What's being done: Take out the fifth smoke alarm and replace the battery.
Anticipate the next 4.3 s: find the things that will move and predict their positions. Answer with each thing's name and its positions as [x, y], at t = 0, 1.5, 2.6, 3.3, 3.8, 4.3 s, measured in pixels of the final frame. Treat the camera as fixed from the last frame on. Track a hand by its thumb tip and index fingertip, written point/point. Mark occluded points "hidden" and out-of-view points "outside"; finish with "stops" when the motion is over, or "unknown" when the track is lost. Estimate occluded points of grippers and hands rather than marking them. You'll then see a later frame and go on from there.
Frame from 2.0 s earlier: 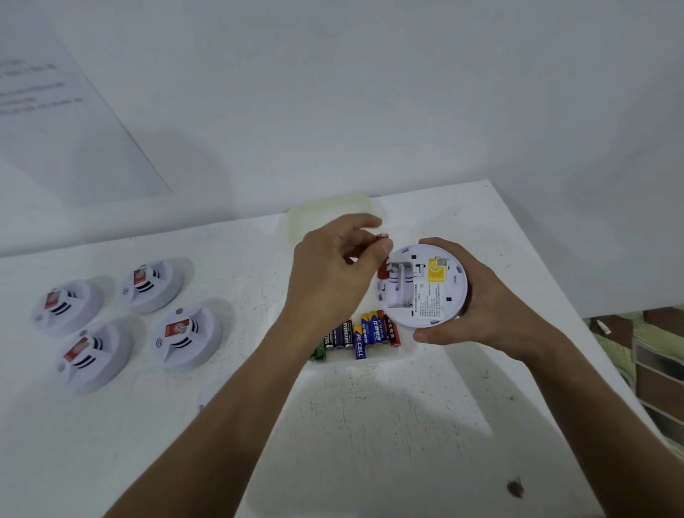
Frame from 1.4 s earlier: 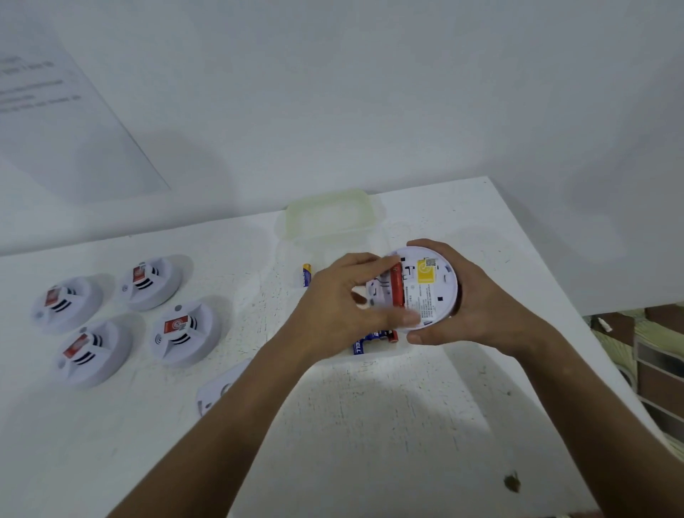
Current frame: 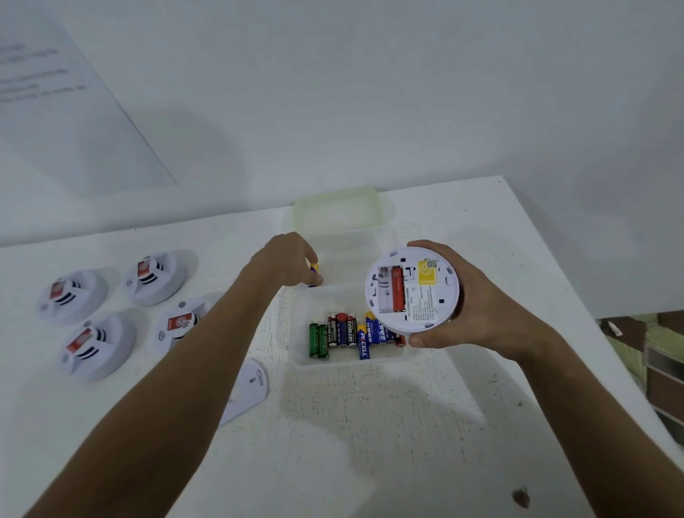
white round smoke alarm: [413, 289] [276, 329] [271, 330] [248, 348] [246, 343] [244, 342]
red AA battery: [398, 288] [261, 329] [255, 333] hidden hidden hidden
blue and yellow AA battery: [314, 272] [239, 335] [234, 342] hidden hidden hidden
white mounting plate: [245, 390] [245, 390] [232, 401] [251, 336] stops
left hand: [322, 280]/[315, 262] [256, 355]/[223, 290] [234, 437]/[211, 405] [231, 384]/[229, 319] [231, 384]/[232, 318] [237, 377]/[237, 312]
right hand: [412, 342]/[403, 255] [286, 390]/[263, 295] [281, 392]/[257, 297] [258, 407]/[228, 310] [251, 402]/[229, 307] [251, 399]/[225, 304]

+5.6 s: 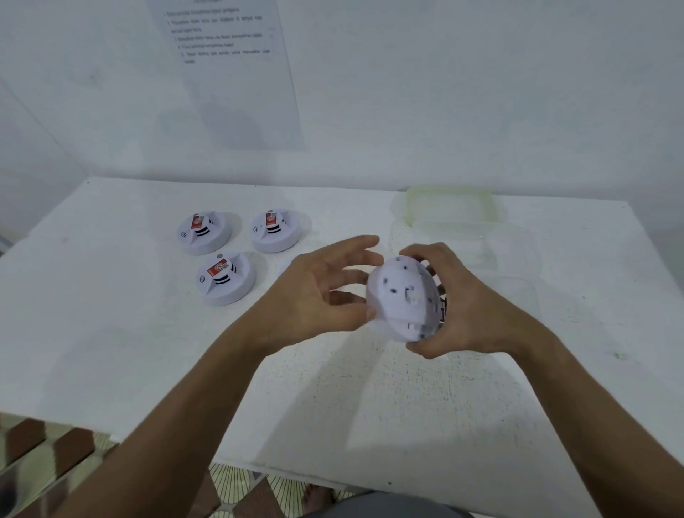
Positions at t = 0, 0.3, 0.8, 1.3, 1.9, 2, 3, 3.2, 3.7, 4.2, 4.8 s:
white round smoke alarm: [404, 298] [409, 290] [384, 297] [380, 297] [383, 293] [383, 293] [385, 278] [385, 278] [382, 276] [372, 270] [345, 224]
left hand: [372, 311]/[380, 243] [378, 338]/[378, 251] [378, 340]/[380, 269] [376, 340]/[377, 267] [374, 337]/[377, 267] [375, 334]/[377, 263] [378, 316]/[379, 244] [377, 315]/[377, 241] [374, 314]/[371, 238] [363, 305]/[362, 234] [338, 255]/[341, 201]
right hand: [408, 348]/[399, 257] [407, 344]/[402, 250] [395, 352]/[381, 256] [390, 349]/[380, 258] [393, 345]/[381, 256] [392, 344]/[381, 255] [390, 328]/[386, 246] [391, 328]/[388, 244] [389, 328]/[385, 242] [379, 318]/[375, 237] [351, 264]/[352, 198]

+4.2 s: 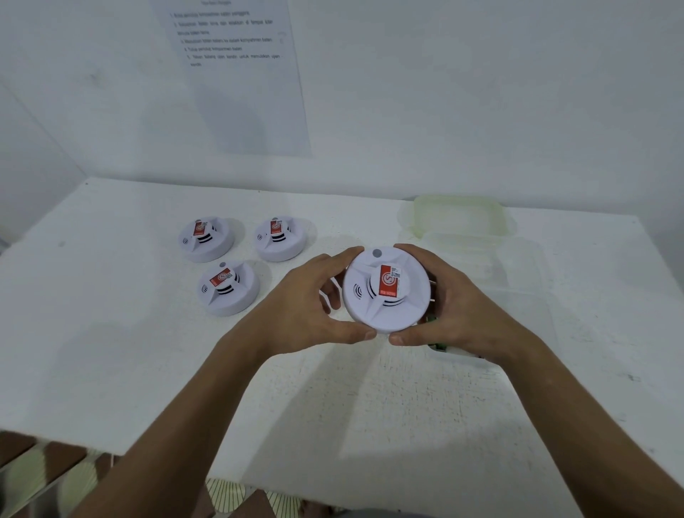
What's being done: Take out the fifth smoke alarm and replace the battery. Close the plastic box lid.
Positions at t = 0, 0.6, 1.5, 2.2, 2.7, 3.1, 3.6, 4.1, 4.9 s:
white round smoke alarm: [386, 289] [357, 240] [354, 236] [357, 242] stops
clear green-rimmed lid: [460, 217] [460, 217] [460, 217] [460, 217] [462, 214] [476, 186] [493, 314] [489, 336] [484, 360]
left hand: [376, 326]/[375, 251] [347, 270]/[351, 215] [345, 263]/[344, 236] [434, 194]/[425, 169] [448, 210]/[421, 192] [459, 181]/[433, 156] [477, 305]/[439, 260] [479, 331]/[443, 288] [475, 420]/[485, 302]
right hand: [391, 339]/[388, 254] [361, 280]/[363, 211] [355, 266]/[364, 234] [459, 203]/[479, 171] [478, 215]/[499, 197] [496, 196]/[519, 169] [526, 340]/[552, 295] [524, 356]/[555, 309] [510, 430]/[517, 309]

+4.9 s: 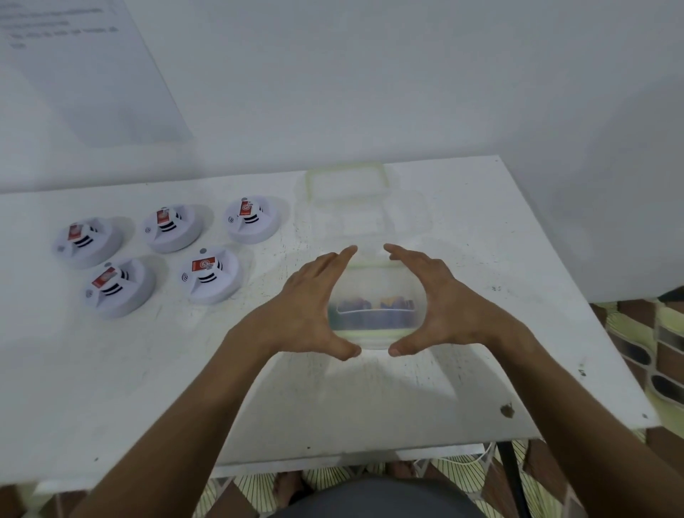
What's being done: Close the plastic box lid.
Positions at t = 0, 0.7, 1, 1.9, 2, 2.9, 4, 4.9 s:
clear green-rimmed lid: [346, 184] [346, 184] [346, 184] [346, 184] [346, 184] [350, 179] [365, 204] [369, 207]
left hand: [360, 350]/[357, 245] [354, 344]/[364, 250] [368, 340]/[362, 242] [340, 280]/[337, 245] [343, 280]/[341, 246] [328, 177]/[310, 164] [330, 194]/[318, 177] [355, 250]/[348, 176]
right hand: [387, 350]/[384, 247] [394, 341]/[379, 241] [387, 337]/[385, 236] [382, 317]/[402, 242] [383, 306]/[401, 243] [369, 176]/[382, 157] [381, 227]/[395, 171] [380, 248]/[374, 171]

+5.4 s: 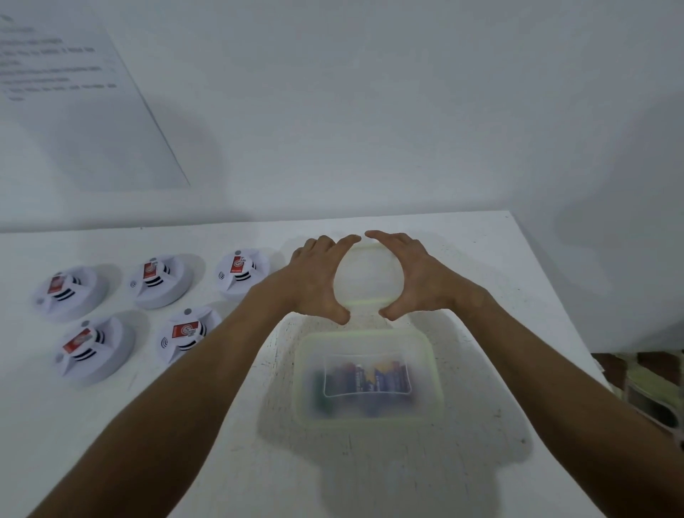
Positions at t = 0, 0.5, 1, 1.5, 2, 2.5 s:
clear green-rimmed lid: [368, 377] [368, 377] [368, 377] [368, 377] [368, 377] [371, 357]
clear plastic box of batteries: [368, 386] [368, 386] [368, 386] [368, 386] [368, 386] [371, 367]
left hand: [350, 317]/[356, 237] [361, 314]/[353, 231] [358, 270]/[324, 223] [345, 264]/[330, 233] [342, 308]/[329, 276] [371, 407]/[321, 329]
right hand: [381, 313]/[369, 231] [375, 314]/[372, 233] [373, 294]/[387, 231] [368, 275]/[385, 232] [389, 304]/[397, 260] [399, 404]/[414, 326]

